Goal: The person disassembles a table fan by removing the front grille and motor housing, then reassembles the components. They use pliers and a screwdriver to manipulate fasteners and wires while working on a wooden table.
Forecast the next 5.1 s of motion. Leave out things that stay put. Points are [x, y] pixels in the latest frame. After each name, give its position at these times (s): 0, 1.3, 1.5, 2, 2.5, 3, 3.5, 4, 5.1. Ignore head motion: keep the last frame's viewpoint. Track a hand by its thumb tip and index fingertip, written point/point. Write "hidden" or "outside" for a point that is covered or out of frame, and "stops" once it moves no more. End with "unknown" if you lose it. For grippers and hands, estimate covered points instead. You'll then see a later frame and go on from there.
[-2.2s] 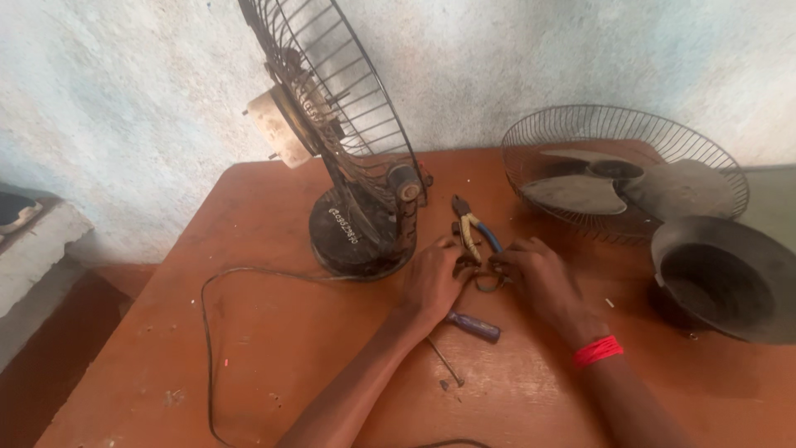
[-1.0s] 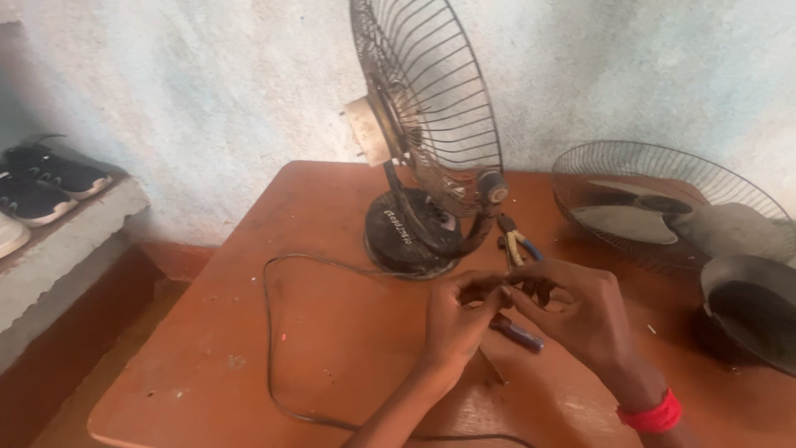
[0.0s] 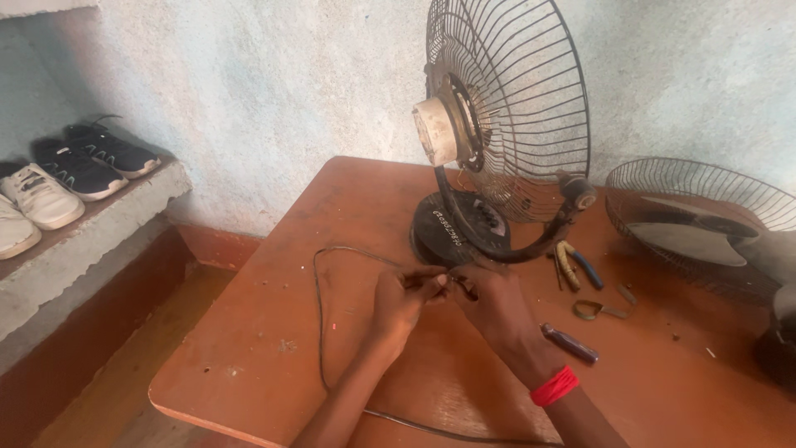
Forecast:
small metal nut: [448, 281] hidden hidden [375, 71] [402, 81] [464, 124] [464, 134] [460, 134] [455, 136]
left hand: [445, 277]/[447, 273] [370, 144]/[378, 148] [359, 113]/[365, 118] [376, 71]/[372, 77] [403, 87]/[394, 86] [468, 129]/[462, 130] [440, 145]/[440, 103] [469, 190]/[460, 97] [470, 186]/[463, 105]
right hand: [451, 286]/[451, 275] [509, 182]/[549, 127] [517, 181]/[545, 137] [581, 147]/[581, 98] [583, 130]/[640, 84] [471, 134]/[475, 111] [467, 149]/[473, 128] [463, 148]/[467, 129] [462, 144]/[476, 131]

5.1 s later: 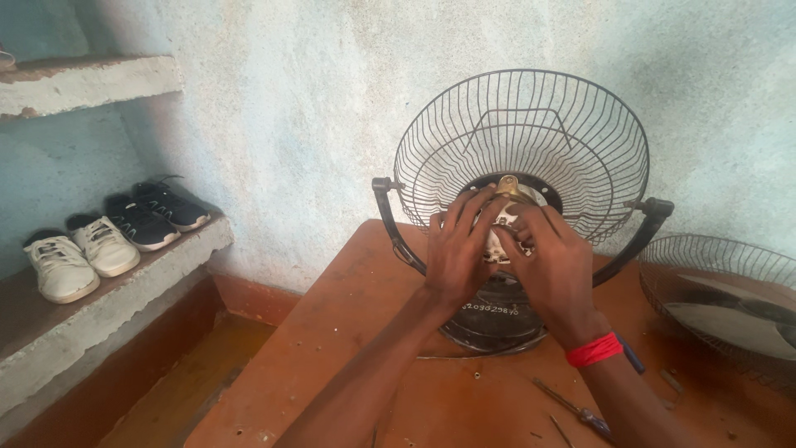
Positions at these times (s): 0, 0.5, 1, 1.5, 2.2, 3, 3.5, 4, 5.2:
small metal nut: [495, 225] [501, 222] hidden hidden hidden hidden hidden hidden [501, 245]
left hand: [506, 268]/[502, 196] [501, 267]/[500, 195] [502, 236]/[483, 205] [507, 231]/[490, 212] [510, 232]/[492, 214] [509, 231]/[499, 226] [488, 240]/[490, 225] [434, 329]/[426, 324] [498, 249]/[495, 234]
right hand: [501, 233]/[516, 223] [509, 235]/[515, 216] [702, 67]/[684, 84] [559, 111]/[545, 151] [587, 169]/[551, 169] [558, 150]/[532, 175] [563, 141]/[536, 167] [565, 152]/[536, 171] [611, 103]/[609, 115]

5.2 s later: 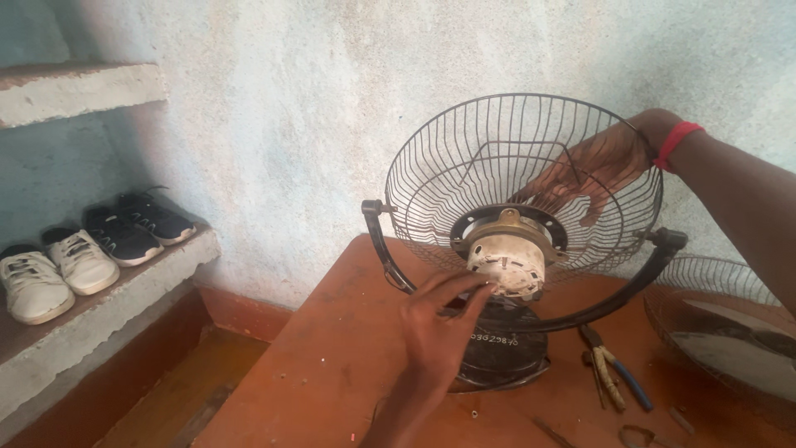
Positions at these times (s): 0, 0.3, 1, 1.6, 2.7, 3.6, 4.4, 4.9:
table fan with rear grille and motor: [509, 246] [506, 248] [506, 245] [501, 229] [505, 248] stops
small metal nut: [493, 284] [510, 268] [514, 265] [508, 257] [508, 264] stops
left hand: [489, 288]/[487, 272] [502, 279]/[502, 262] [507, 272]/[506, 264] [500, 270]/[505, 255] [500, 279]/[502, 262] [505, 277]/[496, 264] [500, 286]/[505, 263] [493, 288]/[510, 271]
right hand: [606, 126]/[604, 139] [604, 130]/[605, 143] [614, 120]/[612, 131] [622, 125]/[620, 135] [617, 124]/[614, 134] [576, 166]/[546, 181] [563, 191]/[536, 200] [560, 191]/[532, 200]

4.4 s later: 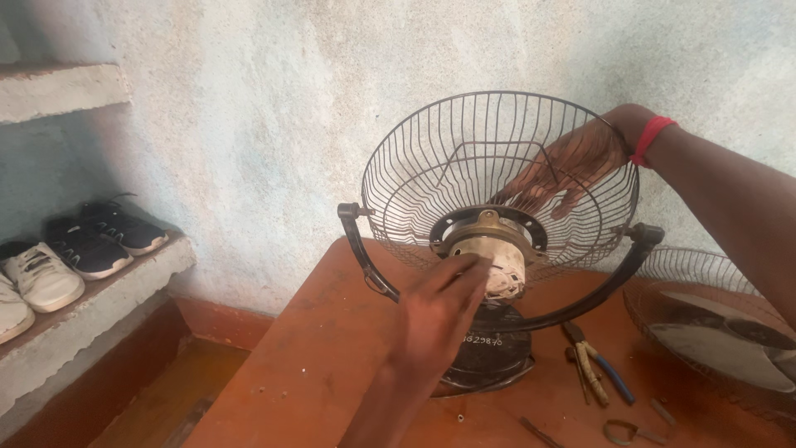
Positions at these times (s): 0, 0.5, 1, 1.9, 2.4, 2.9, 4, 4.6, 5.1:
small metal nut: [460, 417] [460, 417] [460, 417] [460, 417] [460, 417] [460, 417] [457, 428] [483, 374] [511, 313]
left hand: [480, 285]/[484, 262] [473, 288]/[489, 270] [487, 273]/[480, 260] [471, 289]/[482, 275] [397, 212]/[369, 171] [417, 180]/[364, 130] [446, 420]/[444, 403] [439, 372]/[424, 341] [402, 188]/[352, 136]
right hand: [539, 187]/[514, 198] [536, 188]/[510, 197] [574, 132]/[568, 135] [586, 134]/[589, 147] [564, 88]/[548, 92] [644, 286]/[648, 269] [458, 425]/[455, 409] [481, 374]/[488, 359] [499, 310]/[505, 299]

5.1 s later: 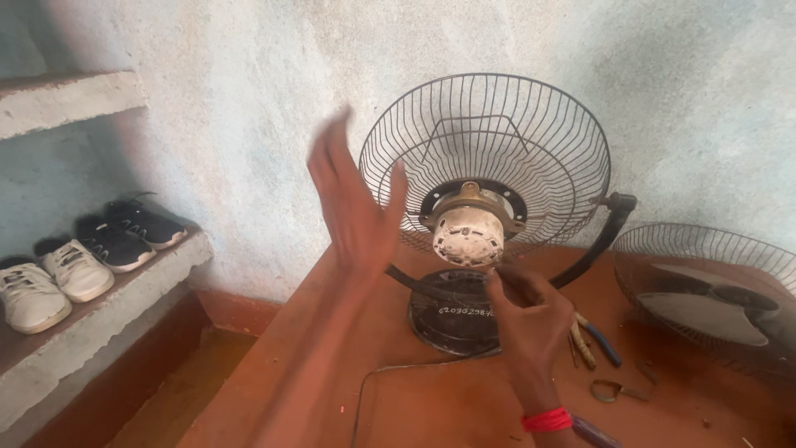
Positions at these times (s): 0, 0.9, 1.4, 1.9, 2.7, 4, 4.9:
small metal nut: [494, 269] [502, 263] [526, 246] [527, 246] [524, 239] [531, 242] [534, 235]
left hand: [396, 164]/[347, 118] [439, 138]/[381, 142] [430, 110]/[436, 139] [444, 157]/[483, 178] [434, 178]/[459, 193] [435, 182]/[455, 195] [430, 195]/[470, 182]
right hand: [493, 276]/[499, 267] [506, 271]/[512, 262] [522, 257]/[523, 251] [521, 262]/[526, 258] [523, 259]/[529, 253] [523, 259]/[528, 254] [521, 250]/[525, 243]

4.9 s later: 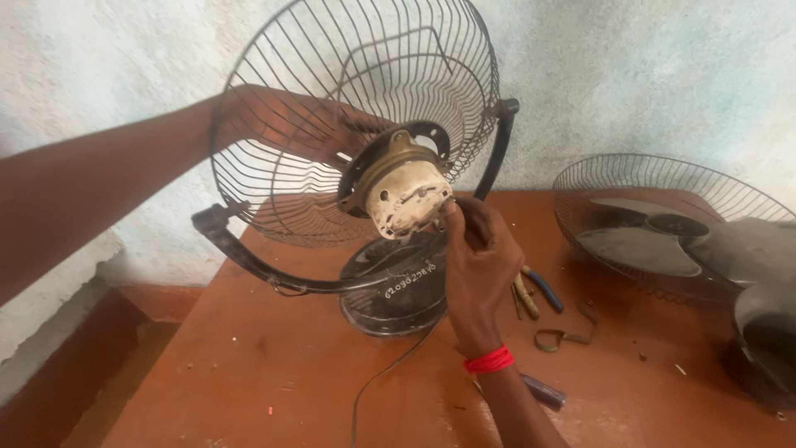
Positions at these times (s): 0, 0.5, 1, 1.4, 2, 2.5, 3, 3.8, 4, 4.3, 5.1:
small metal nut: [450, 199] [461, 205] [458, 188] [458, 193] [458, 187] [459, 187] [464, 181] [460, 185] hidden hidden hidden
left hand: [337, 153]/[391, 132] [335, 146]/[386, 133] [359, 170]/[391, 149] [360, 171]/[396, 155] [328, 160]/[380, 142] [318, 151]/[384, 139] [351, 159]/[390, 136] [331, 154]/[385, 141] [324, 154]/[380, 138] [329, 156]/[382, 141] [309, 162]/[374, 146]
right hand: [452, 210]/[458, 201] [461, 208]/[470, 196] [462, 192]/[466, 180] [461, 201]/[469, 183] [461, 198]/[466, 183] [460, 197]/[466, 197] [471, 178]/[461, 225] [469, 183]/[465, 222] [489, 175]/[470, 204] [478, 203]/[466, 202] [486, 211]/[470, 195]

